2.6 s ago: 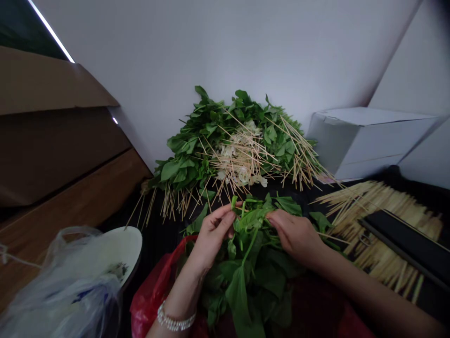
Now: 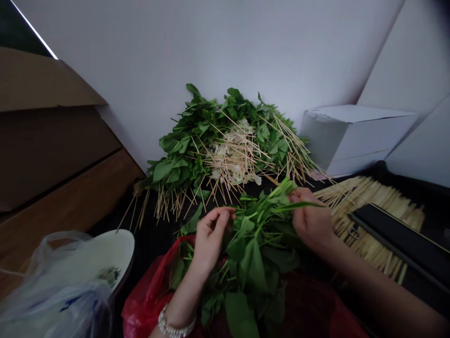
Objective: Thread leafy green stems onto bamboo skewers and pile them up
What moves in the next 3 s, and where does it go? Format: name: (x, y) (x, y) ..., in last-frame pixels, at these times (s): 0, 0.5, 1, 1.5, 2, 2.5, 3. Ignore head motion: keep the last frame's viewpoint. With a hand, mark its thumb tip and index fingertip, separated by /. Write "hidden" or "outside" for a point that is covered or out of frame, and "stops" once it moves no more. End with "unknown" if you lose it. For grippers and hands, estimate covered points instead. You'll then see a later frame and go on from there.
bamboo skewer with leafy greens: (287, 191) (311, 181) (284, 195) (257, 213) (257, 213) (256, 215) (255, 217)
leafy green stem: hidden (228, 223) (222, 210) (225, 213) (225, 212) (225, 214) (227, 216)
left hand: (231, 211)/(237, 212) (254, 236)/(260, 242) (228, 211)/(226, 200) (230, 211)/(229, 205) (230, 212)/(229, 206) (228, 212)/(227, 209) (232, 216)/(233, 214)
right hand: (295, 200)/(283, 201) (312, 190)/(303, 196) (289, 206)/(281, 207) (269, 219)/(260, 220) (269, 219)/(260, 219) (268, 220)/(259, 221) (266, 224)/(256, 223)

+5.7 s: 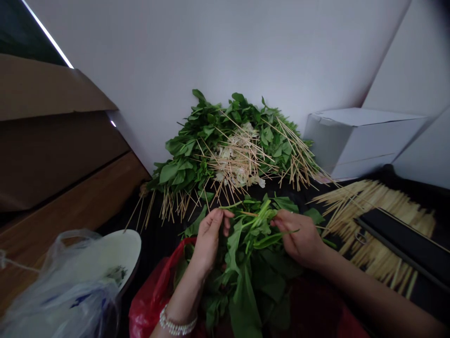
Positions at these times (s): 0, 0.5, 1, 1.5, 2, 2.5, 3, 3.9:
bamboo skewer with leafy greens: (267, 218) (268, 218) (267, 218) (266, 218) (260, 217) (260, 217) (259, 219) (258, 223)
leafy green stem: (224, 208) (213, 214) (218, 211) (222, 213) (228, 216) (229, 215) (231, 218) (233, 222)
left hand: (224, 209)/(233, 216) (222, 216)/(227, 207) (227, 210)/(226, 203) (227, 210)/(233, 208) (233, 213)/(236, 207) (233, 214)/(237, 209) (234, 214)/(239, 218) (238, 220)/(243, 220)
right hand: (280, 223)/(271, 226) (279, 223)/(271, 226) (278, 223)/(269, 226) (277, 224)/(267, 225) (271, 225)/(262, 224) (272, 224)/(264, 225) (271, 226)/(261, 226) (271, 228)/(261, 231)

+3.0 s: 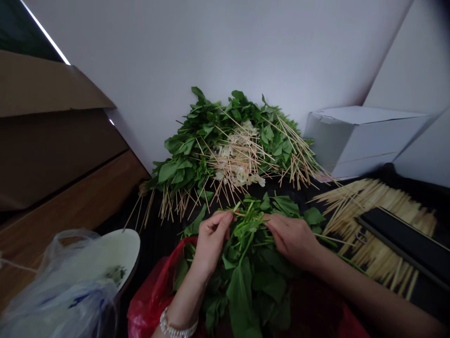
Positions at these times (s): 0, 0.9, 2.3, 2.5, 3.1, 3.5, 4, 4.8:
bamboo skewer with leafy greens: (259, 219) (258, 222) (272, 201) (268, 207) (257, 221) stops
left hand: (234, 214)/(239, 218) (237, 219)/(242, 220) (237, 219)/(237, 222) (227, 213)/(230, 208) stops
right hand: (271, 225)/(261, 225) (271, 228)/(261, 230) (282, 212)/(275, 215) (281, 214)/(275, 218) (271, 227)/(262, 230) (271, 228)/(260, 229) stops

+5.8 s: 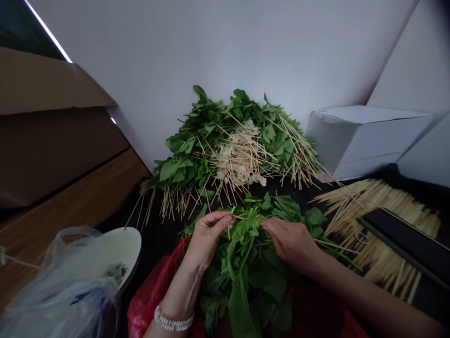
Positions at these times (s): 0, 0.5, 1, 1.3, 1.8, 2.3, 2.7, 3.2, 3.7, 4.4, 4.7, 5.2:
bamboo skewer with leafy greens: (257, 222) (257, 223) (300, 186) (304, 182) (297, 185) (297, 186) (298, 185) (298, 184) (298, 184) (299, 211) (256, 233) (256, 228)
leafy green stem: hidden hidden hidden hidden hidden hidden hidden hidden (242, 254) (221, 227) (225, 236) (222, 229)
heap of loose leafy greens: (251, 261) (251, 261) (251, 261) (247, 251) (249, 246) (249, 247) (248, 243) (247, 241) (248, 241) (251, 247) stops
left hand: (233, 217)/(231, 215) (241, 222)/(239, 220) (235, 215)/(235, 217) (273, 268)/(284, 263) (239, 220)/(240, 224) (202, 203)/(215, 204) (262, 248)/(270, 234) (224, 214)/(227, 210) (240, 257)/(251, 254) (224, 214)/(228, 214) (244, 228)/(250, 223) (237, 225)/(250, 220)
right hand: (271, 228)/(261, 227) (271, 230)/(259, 229) (308, 196)/(300, 201) (311, 192)/(302, 189) (305, 196)/(296, 194) (305, 196)/(296, 196) (304, 196)/(295, 193) (306, 195)/(296, 191) (306, 194)/(297, 191) (303, 216)/(293, 219) (264, 245)/(254, 233) (267, 232)/(260, 231)

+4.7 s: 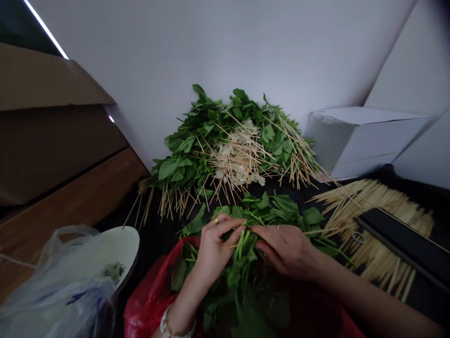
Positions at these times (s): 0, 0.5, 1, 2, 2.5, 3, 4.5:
bamboo skewer with leafy greens: (255, 232) (255, 227) (253, 226) (252, 217) (252, 217) (252, 218) (250, 231)
leafy green stem: (224, 235) (221, 228) (217, 224) (216, 220) (216, 220) (216, 220) (220, 243)
left hand: (243, 227)/(248, 222) (236, 224)/(248, 218) (218, 209)/(219, 199) (224, 212)/(221, 211) (224, 212)/(222, 212) (224, 212)/(222, 212) (228, 216)/(232, 211)
right hand: (262, 244)/(253, 232) (266, 231)/(258, 230) (267, 229)/(257, 227) (269, 225)/(260, 221) (269, 224)/(259, 221) (269, 225)/(259, 221) (269, 236)/(256, 234)

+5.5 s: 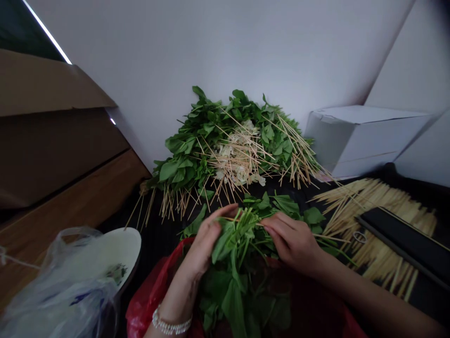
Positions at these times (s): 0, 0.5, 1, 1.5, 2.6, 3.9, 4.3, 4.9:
bamboo skewer with leafy greens: (253, 223) (233, 207) (219, 137) (233, 101) (240, 101) stops
heap of loose leafy greens: (253, 246) (253, 246) (253, 246) (253, 246) (247, 233) (241, 243) stops
bare bamboo skewer: hidden hidden hidden hidden hidden hidden (337, 199) (293, 191)
left hand: (221, 217)/(237, 208) (222, 214)/(222, 216) unknown
right hand: (270, 230)/(259, 227) (285, 209)/(270, 204) (287, 160)/(278, 162) (259, 119)/(252, 116) (301, 239)/(275, 205) (324, 199)/(322, 203) (312, 197)/(310, 199) (297, 194)/(292, 196)

